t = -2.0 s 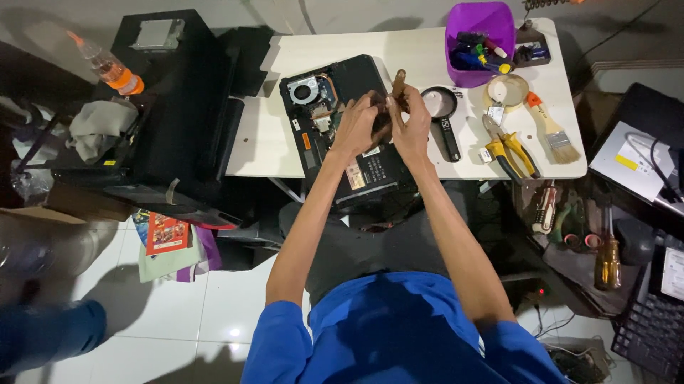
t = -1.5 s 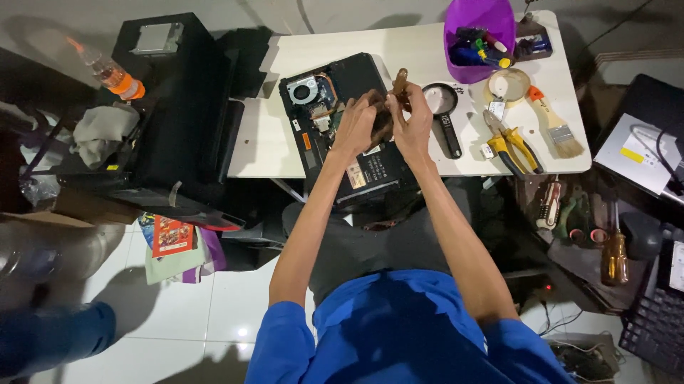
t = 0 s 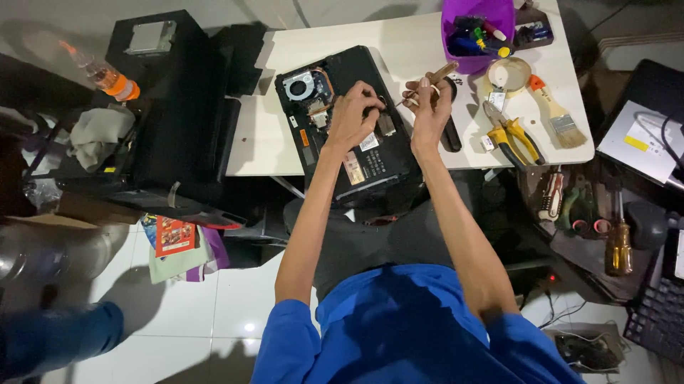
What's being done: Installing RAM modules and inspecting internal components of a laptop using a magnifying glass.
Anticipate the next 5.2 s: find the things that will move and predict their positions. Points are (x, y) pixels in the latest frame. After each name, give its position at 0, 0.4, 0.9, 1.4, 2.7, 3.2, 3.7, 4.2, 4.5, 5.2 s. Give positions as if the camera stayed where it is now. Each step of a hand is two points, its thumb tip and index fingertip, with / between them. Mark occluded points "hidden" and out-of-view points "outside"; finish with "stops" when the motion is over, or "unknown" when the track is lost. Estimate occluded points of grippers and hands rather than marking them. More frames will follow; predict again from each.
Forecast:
amber-handled screwdriver: (435, 79) (428, 76) (406, 108) (398, 92) (442, 111) (478, 114) (493, 98) (498, 81) (503, 79) hidden
small wireless card with barcode label: (386, 125) (386, 125) (386, 125) (386, 125) (412, 132) (442, 129) (440, 123) (444, 125) (445, 123) (427, 108)
left hand: (377, 109)/(382, 112) (383, 112)/(381, 113) (375, 109)/(373, 116) (380, 111)/(377, 112) (410, 136)/(410, 122) (442, 129)/(441, 122) (439, 123)/(447, 102) (445, 140)/(442, 132) (447, 131)/(444, 127) (426, 107)/(423, 101)
right hand: (427, 80)/(427, 75) (422, 82)/(422, 81) (391, 110)/(407, 121) (389, 109)/(398, 112) (423, 118)/(422, 127) (456, 116)/(461, 131) (483, 96)/(469, 98) (490, 80)/(477, 90) (494, 77)/(481, 89) (436, 151)/(446, 156)

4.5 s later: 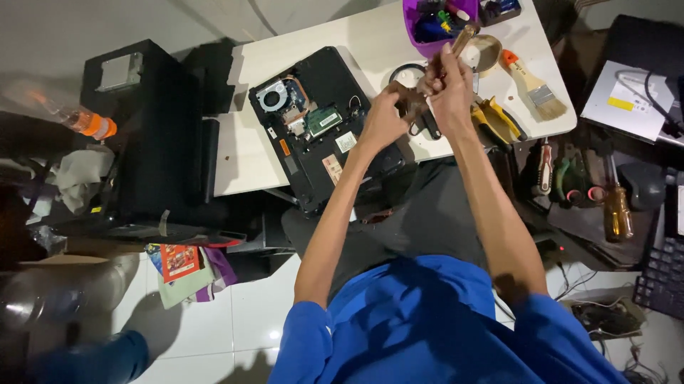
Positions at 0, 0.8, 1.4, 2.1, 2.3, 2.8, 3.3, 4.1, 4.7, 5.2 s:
amber-handled screwdriver: (457, 48) hidden hidden (492, 65) (495, 65) (448, 122) (446, 130) (446, 134) (444, 135) (455, 125)
small wireless card with barcode label: (411, 102) (390, 90) (395, 95) (401, 98) (407, 104) (390, 141) (394, 144) stops
small wireless card with white label: (471, 74) (471, 74) (472, 74) (473, 75) (464, 77) (412, 137) (411, 143) (410, 146) (409, 146) (454, 143)
left hand: (415, 111)/(412, 106) (389, 90)/(384, 84) (397, 94)/(395, 76) (402, 98)/(402, 80) (405, 104)/(403, 92) (384, 139)/(381, 132) (386, 140)/(386, 134) stops
right hand: (448, 47)/(438, 63) (410, 131)/(422, 135) (442, 91)/(447, 85) (480, 71)/(497, 80) (477, 77)/(477, 76) (421, 132)/(425, 134) (418, 137)/(423, 142) (418, 139)/(423, 147) (418, 139)/(421, 149) (447, 152)/(449, 142)

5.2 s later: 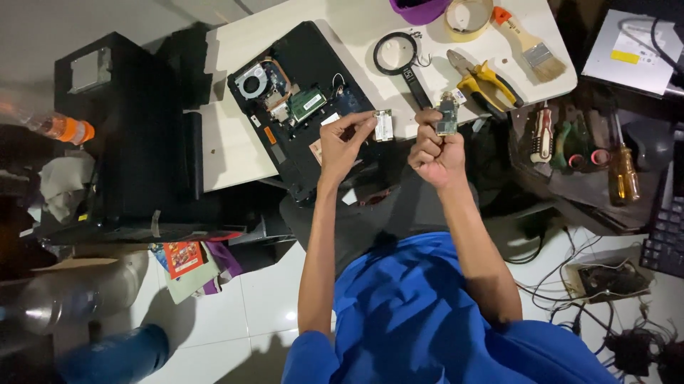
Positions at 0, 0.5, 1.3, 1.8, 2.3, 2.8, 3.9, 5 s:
amber-handled screwdriver: (447, 98) (441, 99) (443, 110) (434, 112) (464, 108) (468, 107) (427, 106) (433, 89)
small wireless card with barcode label: (384, 125) (384, 125) (383, 125) (380, 124) (391, 100) stops
small wireless card with white label: (447, 118) (440, 119) (410, 120) (399, 125) (427, 116) (431, 115) (384, 123) (363, 116)
left hand: (373, 122)/(374, 115) (371, 122)/(374, 114) (373, 121)/(374, 114) (373, 120)/(373, 114) (384, 92)/(382, 80) (390, 93)/(389, 84) (392, 137)/(376, 105) (372, 129)/(351, 101)
right hand: (439, 128)/(442, 117) (433, 127)/(435, 117) (416, 108)/(417, 126) (406, 111)/(411, 132) (439, 107)/(437, 118) (443, 105)/(442, 114) (410, 109)/(413, 119) (406, 90)/(431, 89)

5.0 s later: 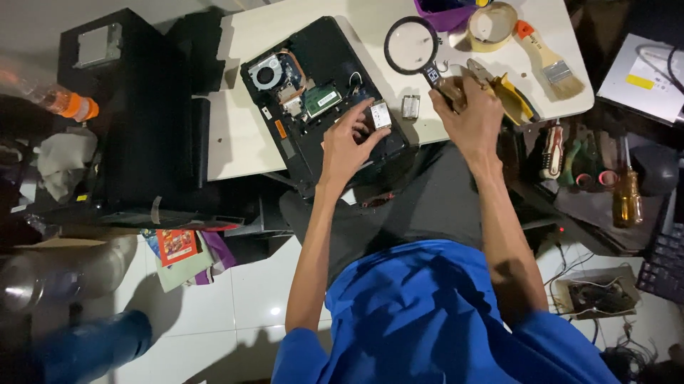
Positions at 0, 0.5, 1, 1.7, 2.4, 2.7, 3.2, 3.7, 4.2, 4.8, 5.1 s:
amber-handled screwdriver: (453, 94) (454, 187) (465, 197) (463, 196) (463, 196) (461, 195) (460, 194) (460, 194) (493, 153) (494, 149) (483, 163)
small wireless card with white label: (381, 115) (379, 113) (374, 109) (372, 106) (371, 106) (371, 105) (370, 105) (371, 105) (372, 114) (360, 104) (363, 107)
black magnifying glass: (423, 64) (405, 146) (412, 153) (412, 152) (411, 150) (411, 149) (411, 148) (410, 148) (457, 104) (461, 101) (447, 111)
left hand: (389, 129)/(369, 99) (390, 129)/(372, 98) (381, 128)/(368, 99) (382, 126)/(366, 101) (379, 123)/(367, 103) (383, 123)/(370, 103) (391, 121)/(370, 103) (388, 120)/(368, 105) (382, 125)/(362, 105) (354, 106)/(350, 98) (353, 104)/(349, 105)
right hand: (427, 92)/(451, 93) (433, 158)/(441, 146) (438, 168)/(449, 151) (439, 170)/(449, 152) (442, 169)/(452, 153) (439, 168)/(450, 152) (441, 165)/(449, 151) (440, 166)/(449, 152) (466, 137)/(479, 130) (470, 135)/(480, 129) (452, 140)/(470, 136)

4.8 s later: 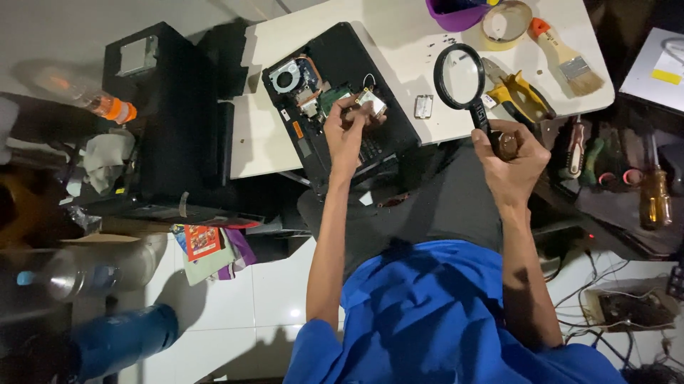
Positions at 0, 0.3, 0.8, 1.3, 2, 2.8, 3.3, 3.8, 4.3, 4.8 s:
amber-handled screwdriver: (507, 145) (493, 159) (453, 189) stops
black magnifying glass: (470, 97) (455, 107) (410, 138) stops
left hand: (364, 105)/(361, 98) (363, 103)/(360, 105) (366, 108)/(363, 107) (373, 110)/(365, 107) stops
right hand: (481, 131)/(492, 125) (461, 136)/(479, 132) (434, 158)/(446, 147) stops

